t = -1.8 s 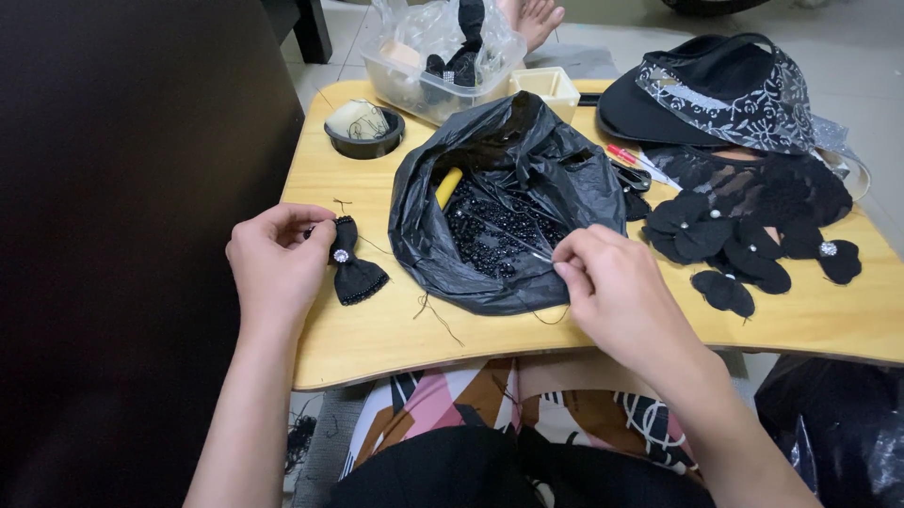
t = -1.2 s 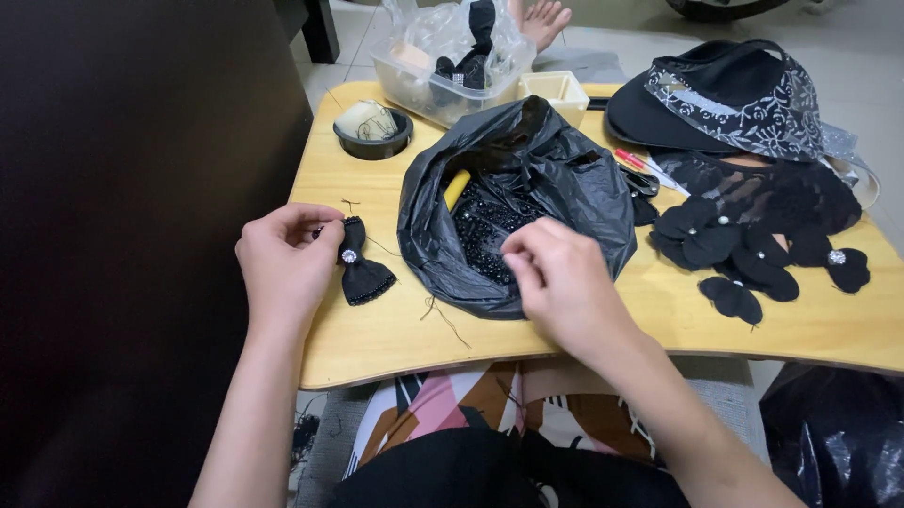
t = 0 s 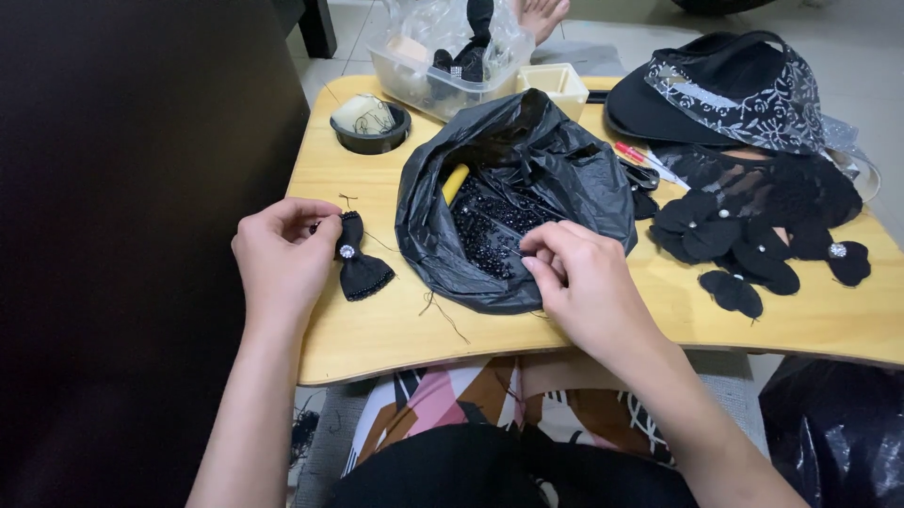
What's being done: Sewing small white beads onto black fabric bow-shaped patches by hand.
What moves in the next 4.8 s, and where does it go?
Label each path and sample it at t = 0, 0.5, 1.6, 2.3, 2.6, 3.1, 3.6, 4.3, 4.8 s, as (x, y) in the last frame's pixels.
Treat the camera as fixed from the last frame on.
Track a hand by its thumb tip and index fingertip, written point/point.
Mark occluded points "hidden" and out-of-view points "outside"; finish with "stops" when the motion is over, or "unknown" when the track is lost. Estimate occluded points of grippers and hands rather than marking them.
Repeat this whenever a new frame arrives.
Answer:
black fabric bow with rhinestone: (352, 255) (357, 250) (357, 250) (401, 275) (453, 293) (466, 284) (488, 290) (514, 287) (528, 290)
sewing needle with black thread: (514, 253) (522, 237) (669, 187) (600, 210) (570, 220) (519, 236) (523, 240) (530, 238) (533, 238)
left hand: (331, 230)/(337, 215) (347, 189)/(311, 165) (480, 219)/(488, 232) (430, 192)/(438, 216) (493, 223)/(498, 243) (493, 284)/(500, 273) (493, 262)/(507, 251) (502, 255)/(512, 239) (529, 248)/(517, 245)
right hand: (536, 263)/(517, 253) (539, 247)/(528, 240) (691, 172)/(677, 177) (662, 193)/(678, 141) (512, 227)/(497, 186) (533, 241)/(524, 254) (539, 247)/(532, 249) (546, 245)/(548, 248) (551, 245)/(550, 246)

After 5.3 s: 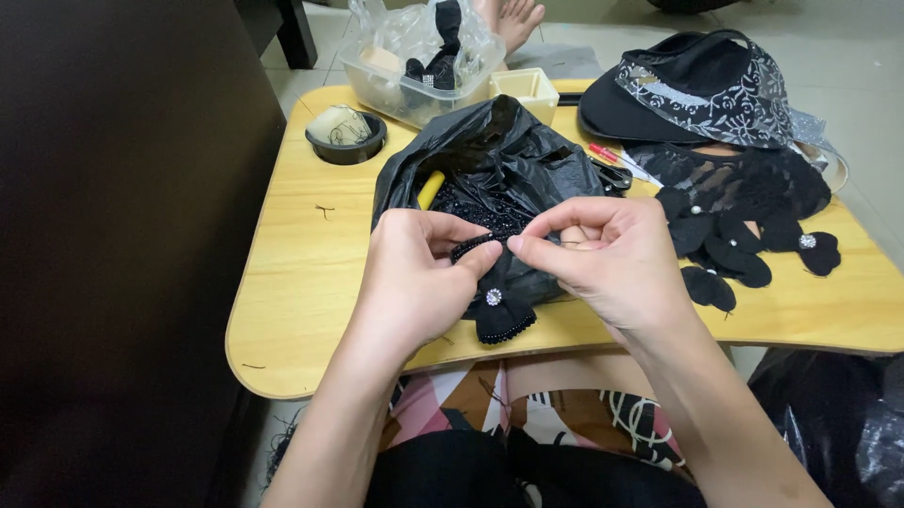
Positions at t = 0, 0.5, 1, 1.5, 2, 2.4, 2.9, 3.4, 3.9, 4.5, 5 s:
black fabric bow with rhinestone: (494, 292) (495, 293) (486, 290) (326, 269) (276, 272) (334, 253) (348, 248) (447, 258) (450, 262) stops
sewing needle with black thread: (504, 241) (502, 241) (508, 235) (564, 202) hidden hidden hidden (458, 223) (455, 225) (460, 226) (472, 233)
left hand: (487, 254)/(484, 248) (493, 251)/(486, 246) (477, 252)/(476, 246) (313, 233)/(307, 225) (249, 243)/(240, 232) (306, 223)/(296, 212) (321, 217)/(313, 202) (432, 229)/(427, 215) (437, 230)/(431, 215) (442, 233)/(440, 219) (456, 238)/(454, 221)
right hand: (522, 247)/(525, 248) (520, 246)/(525, 245) (523, 240)/(526, 237) (577, 216)/(573, 211) (633, 182)/(627, 169) (635, 160)/(621, 169) (573, 180)/(555, 193) (470, 241)/(467, 253) (468, 242)/(465, 255) (474, 245)/(471, 259) (485, 247)/(479, 255)

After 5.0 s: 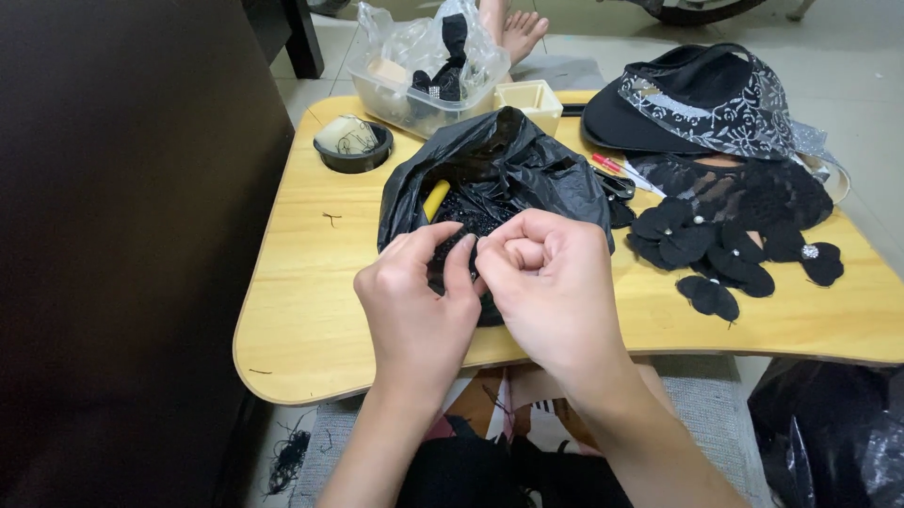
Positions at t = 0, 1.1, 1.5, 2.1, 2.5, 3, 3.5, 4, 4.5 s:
black fabric bow with rhinestone: (459, 271) (488, 270) (478, 279) (440, 267) (471, 275) (479, 276) (399, 269) (409, 281) (453, 291)
sewing needle with black thread: (477, 241) (499, 220) (560, 212) (536, 208) (497, 246) (506, 236) (599, 211) (594, 217) (458, 231)
left hand: (462, 247)/(460, 230) (495, 246)/(507, 243) (482, 261)/(503, 255) (430, 224)/(429, 211) (471, 242)/(477, 226) (475, 233)/(480, 226) (393, 229)/(385, 216) (398, 228)/(419, 227) (446, 241)/(459, 244)
right hand: (489, 255)/(484, 264) (499, 214)/(490, 224) (577, 198)/(572, 203) (540, 203)/(543, 206) (487, 261)/(505, 246) (512, 251)/(509, 251) (594, 216)/(591, 212) (596, 223)/(593, 216) (482, 259)/(468, 233)

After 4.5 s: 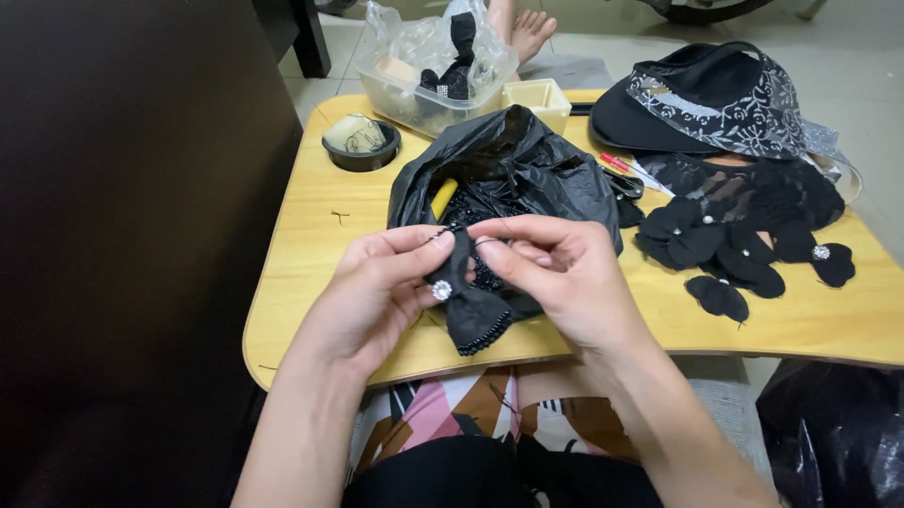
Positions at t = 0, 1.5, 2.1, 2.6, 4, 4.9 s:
black fabric bow with rhinestone: (458, 289) (503, 295) stops
sewing needle with black thread: (463, 229) (513, 234) (515, 237) (522, 239) stops
left hand: (451, 239)/(464, 242) (490, 259)/(486, 250) (491, 257)/(490, 252) (499, 259)/(497, 254) stops
right hand: (488, 257)/(473, 231) (515, 243)/(515, 238) (516, 243)/(516, 237) (520, 249)/(516, 250) (518, 252)/(516, 259) (516, 259)/(517, 243)

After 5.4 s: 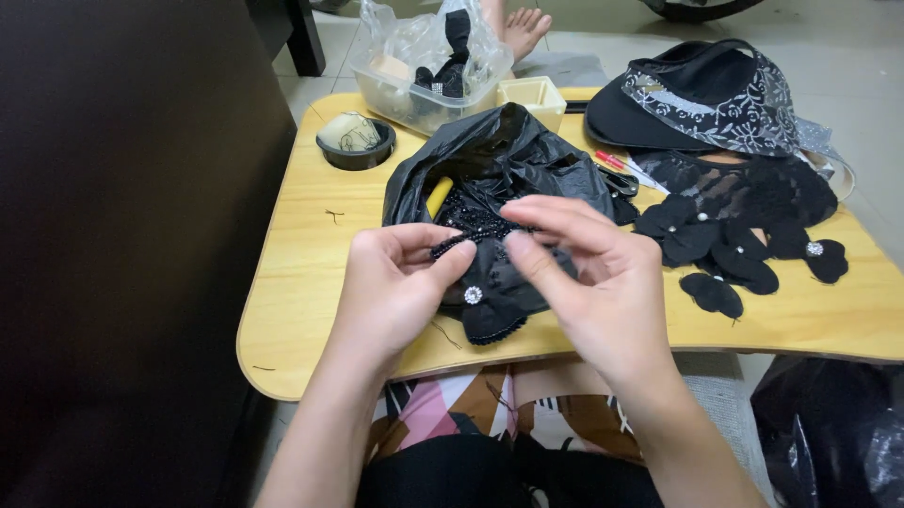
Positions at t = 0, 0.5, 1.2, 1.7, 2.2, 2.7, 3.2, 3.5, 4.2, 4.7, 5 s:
black fabric bow with rhinestone: (477, 291) (451, 271) (382, 245) (464, 254) (467, 257) (478, 256) (478, 254) (495, 246) (508, 252) (476, 271) (415, 258)
sewing needle with black thread: (508, 226) (523, 228) (539, 239) (466, 232) (470, 236) (479, 235) (478, 235) (489, 237) (539, 202) (559, 206) (679, 178)
left hand: (463, 256)/(466, 242) (428, 250)/(428, 236) (352, 212)/(345, 197) (455, 235)/(452, 222) (460, 238)/(454, 226) (468, 238)/(468, 226) (461, 226)/(473, 230) (482, 233)/(491, 236) (500, 251)/(507, 232) (460, 244)/(466, 218) (391, 228)/(405, 203)
right hand: (515, 250)/(509, 215) (517, 234)/(522, 225) (548, 246)/(538, 236) (479, 256)/(466, 253) (484, 260)/(471, 257) (487, 255)/(478, 252) (487, 256)/(479, 252) (495, 253)/(515, 248) (535, 219)/(522, 217) (576, 211)/(559, 198) (697, 171)/(691, 174)

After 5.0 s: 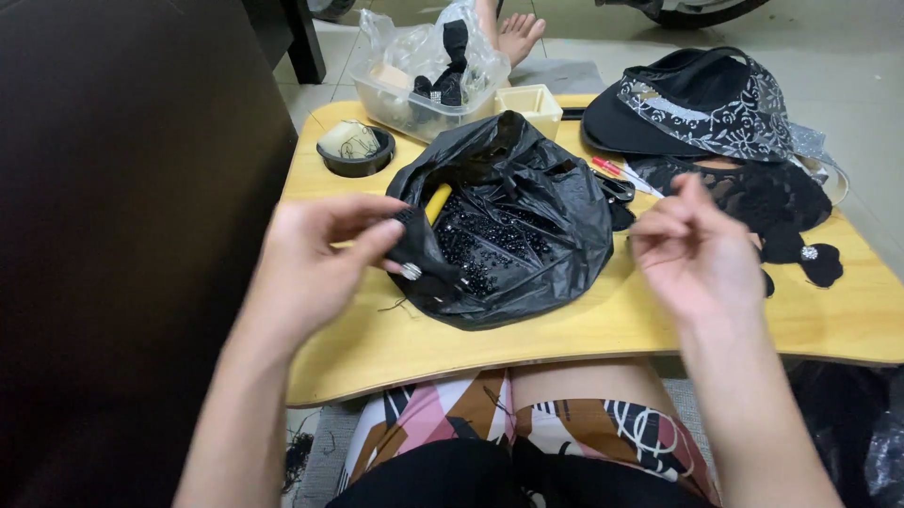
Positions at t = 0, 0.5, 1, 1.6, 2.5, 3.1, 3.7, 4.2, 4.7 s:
black fabric bow with rhinestone: (417, 262) (400, 289) (447, 285) (451, 296) (496, 308) (464, 287) (497, 284) (436, 281) (457, 283)
sewing needle with black thread: (678, 183) (681, 183) (460, 229) (492, 253) (499, 257) hidden hidden hidden hidden
left hand: (393, 233)/(407, 208) (388, 247)/(400, 252) (433, 243)/(445, 239) (457, 257)/(456, 248) (501, 271)/(503, 262) (471, 245)/(472, 237) (500, 241)/(506, 235) (442, 243)/(446, 228) (462, 240)/(468, 229)
right hand: (696, 177)/(690, 179) (692, 179)/(686, 180) (481, 236)/(464, 232) (502, 256)/(498, 268) (516, 248)/(509, 271) (574, 244)/(577, 322) (517, 223)/(542, 317) (561, 180)/(586, 273) (539, 203)/(556, 283)

